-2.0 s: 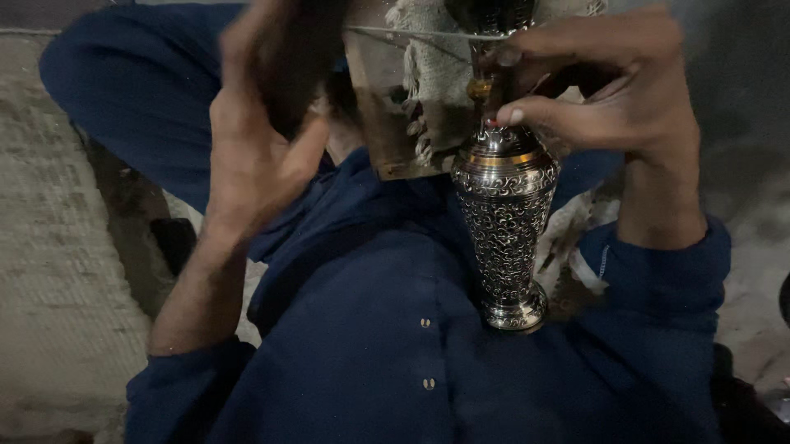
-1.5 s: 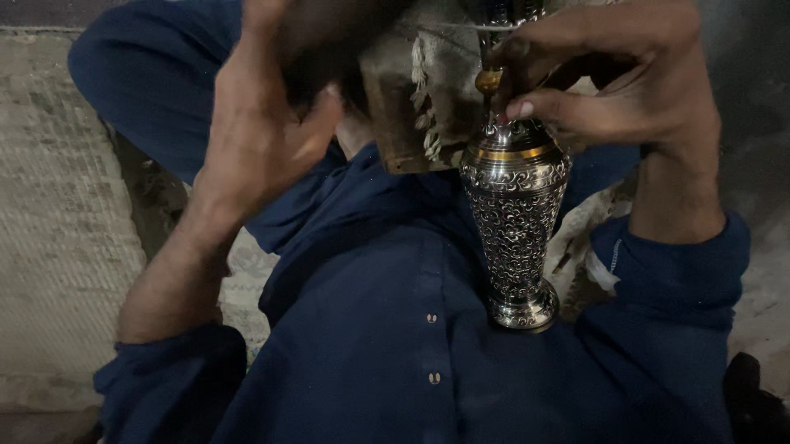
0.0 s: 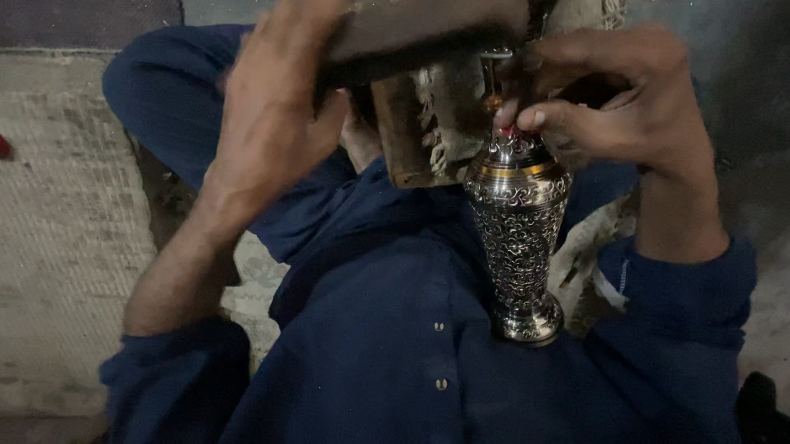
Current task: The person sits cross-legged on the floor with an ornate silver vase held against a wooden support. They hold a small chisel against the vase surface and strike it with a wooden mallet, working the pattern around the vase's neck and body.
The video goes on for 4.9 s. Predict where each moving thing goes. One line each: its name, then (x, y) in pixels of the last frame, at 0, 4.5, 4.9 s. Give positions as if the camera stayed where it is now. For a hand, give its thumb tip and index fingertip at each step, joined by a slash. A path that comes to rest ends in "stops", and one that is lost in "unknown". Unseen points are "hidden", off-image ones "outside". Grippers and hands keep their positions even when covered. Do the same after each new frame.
wooden mallet stick: (389, 39) hidden (375, 181)
small metal chisel: (518, 89) (587, 57) (534, 65)
ornate silver vase: (517, 197) (533, 135) (518, 146)
left hand: (334, 87)/(346, 11) outside (371, 220)/(369, 189)
right hand: (531, 113)/(526, 65) (599, 77)/(598, 30) (537, 103)/(510, 58)

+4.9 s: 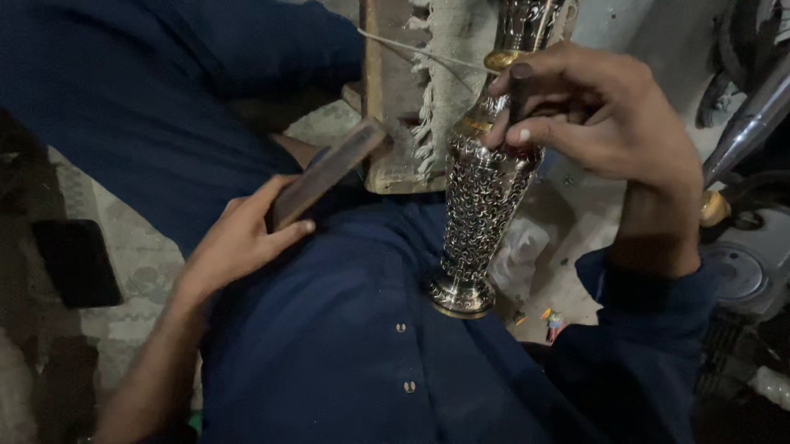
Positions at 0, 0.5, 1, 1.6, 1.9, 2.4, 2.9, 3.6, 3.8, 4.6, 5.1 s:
wooden mallet stick: (315, 181) (348, 111) (389, 80) (374, 69) (385, 73) (364, 50) (319, 49) (340, 74) (343, 69) (368, 70) (348, 40)
small metal chisel: (517, 101) (519, 95) (507, 97) (497, 97) (499, 103) (499, 108) (502, 89) (516, 105) (506, 107) (494, 107) (488, 110)
left hand: (312, 223)/(304, 189) (335, 177)/(331, 102) (336, 137)/(347, 46) (322, 123)/(340, 31) (318, 116)/(349, 34) (326, 108)/(339, 24) (325, 109)/outside (312, 140)/(315, 49) (321, 137)/(319, 50) (303, 109)/(335, 14) (307, 90)/outside
right hand: (514, 132)/(499, 91) (517, 132)/(518, 80) (504, 137)/(508, 82) (511, 136)/(505, 75) (511, 136)/(504, 83) (511, 136)/(494, 89) (512, 121)/(495, 70) (524, 135)/(508, 92) (512, 136)/(499, 89) (500, 135)/(493, 84) (507, 142)/(490, 94)

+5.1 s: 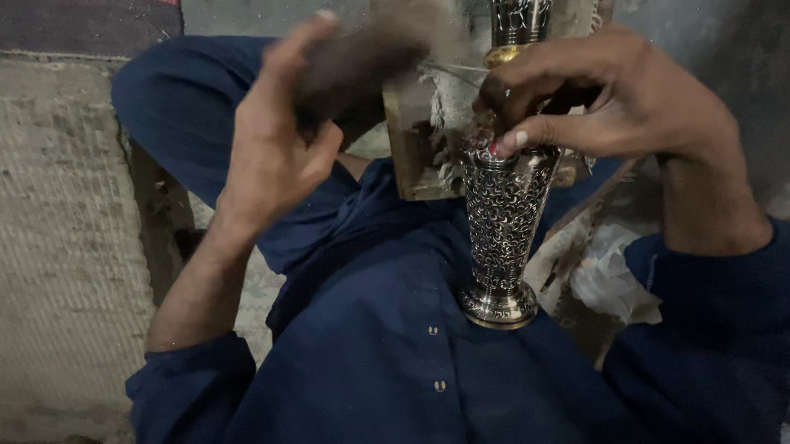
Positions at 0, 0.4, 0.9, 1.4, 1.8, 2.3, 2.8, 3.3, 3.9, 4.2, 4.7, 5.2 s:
wooden mallet stick: (352, 72) (351, 68) (330, 66) (358, 76) (350, 97) (383, 89) (326, 64) (380, 78) (345, 57) (363, 74) (326, 77) (294, 58)
small metal chisel: (501, 111) (503, 112) (495, 100) (504, 99) (515, 109) (504, 104) (499, 107) (508, 110) (498, 92) (494, 101) (525, 101) (519, 109)
left hand: (331, 117)/(319, 36) (336, 114)/(324, 30) (344, 118)/(329, 33) (318, 125)/(324, 50) (341, 150)/(329, 82) (337, 126)/(339, 44) (323, 125)/(333, 51) (317, 114)/(337, 27) (329, 111)/(324, 23) (319, 129)/(348, 47) (325, 130)/(307, 59) (334, 121)/(307, 13)
right hand: (526, 141)/(500, 95) (532, 149)/(504, 116) (513, 127)/(489, 79) (523, 127)/(494, 74) (533, 132)/(505, 88) (524, 125)/(497, 77) (524, 130)/(496, 79) (538, 126)/(518, 74) (521, 119)/(495, 64) (518, 124)/(484, 83) (542, 124)/(518, 80) (535, 131)/(519, 79)

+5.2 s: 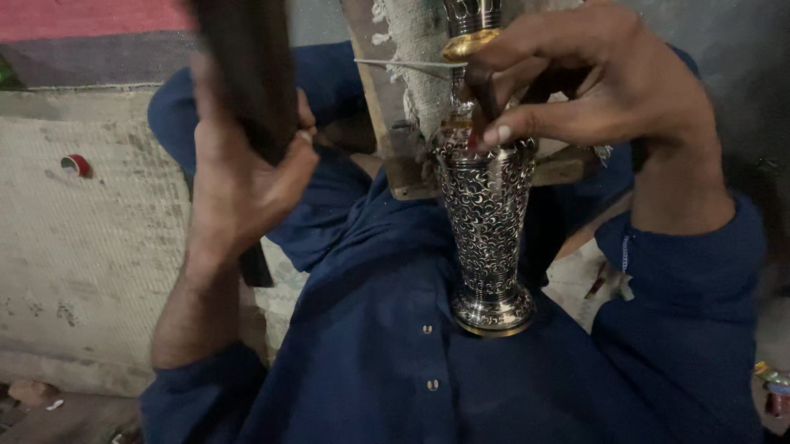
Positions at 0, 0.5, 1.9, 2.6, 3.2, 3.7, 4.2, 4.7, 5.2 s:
wooden mallet stick: (253, 76) (348, 87) (297, 54) (315, 68) (363, 61) (362, 71) (361, 63) (349, 53) (352, 64)
small metal chisel: (486, 101) (484, 110) (480, 104) (503, 113) (492, 114) (489, 115) (488, 117) (487, 102) (492, 99)
left hand: (307, 128)/(250, 35) (285, 128)/(287, 44) (304, 115)/(312, 16) (303, 131)/(283, 43) (298, 123)/(309, 11) (286, 103)/(327, 1) (283, 87)/outside (298, 97)/outside (286, 103)/(315, 22)
right hand: (510, 123)/(480, 70) (510, 135)/(482, 84) (517, 124)/(481, 70) (519, 134)/(497, 97) (515, 138)/(491, 85) (511, 141)/(484, 97) (514, 139)/(481, 102) (508, 129)/(480, 84) (512, 119)/(489, 81)

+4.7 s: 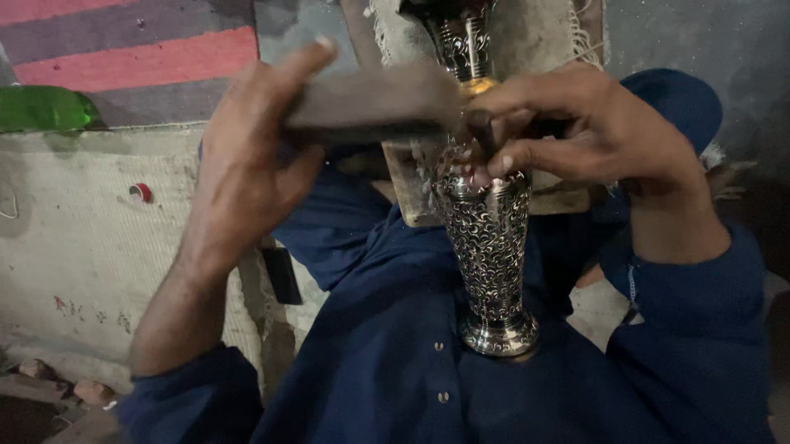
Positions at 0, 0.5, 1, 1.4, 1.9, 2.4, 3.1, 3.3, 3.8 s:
wooden mallet stick: (352, 109) (358, 114) (375, 224) (347, 250) (347, 250) (347, 250) (299, 151) (319, 125) (344, 115)
small metal chisel: (485, 141) (489, 138) (730, 88) (742, 82) (721, 123) (711, 3) outside outside outside
ornate silver vase: (484, 201) (484, 201) (484, 201) (484, 201) (472, 187) stops
left hand: (315, 141)/(320, 63) (306, 144)/(328, 79) (365, 253)/(375, 205) (375, 104)/(356, 38) outside (380, 86)/(356, 38) (364, 182)/(332, 138) (388, 158)/(347, 112) (376, 158)/(356, 108)
right hand: (507, 165)/(477, 126) (509, 156)/(483, 123) (715, 71)/(710, 102) (691, 36)/(721, 38) (695, 98)/(703, 83) (700, 14)/outside (471, 17)/outside (463, 6)/outside (460, 16)/outside

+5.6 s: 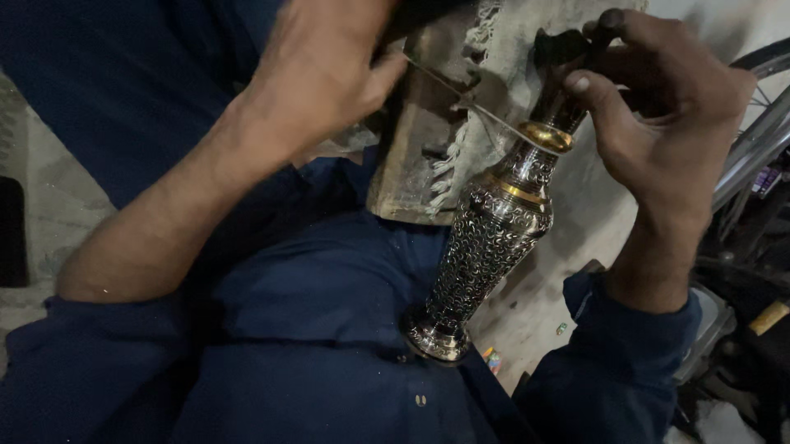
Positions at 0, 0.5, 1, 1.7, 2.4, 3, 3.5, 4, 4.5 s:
wooden mallet stick: (413, 19) (462, 11) (421, 29) (371, 50) (439, 29) (455, 18) (396, 4) (466, 5) outside
small metal chisel: (595, 52) (602, 45) (572, 47) (606, 69) (604, 62) (601, 63) (600, 66) (596, 63) (579, 56)
right hand: (588, 79)/(608, 35) (594, 67)/(617, 29) (582, 75)/(599, 34) (605, 96)/(633, 57) (596, 88)/(630, 47) (595, 91)/(629, 50) (580, 86)/(616, 53) (592, 75)/(619, 46) (593, 94)/(622, 62)

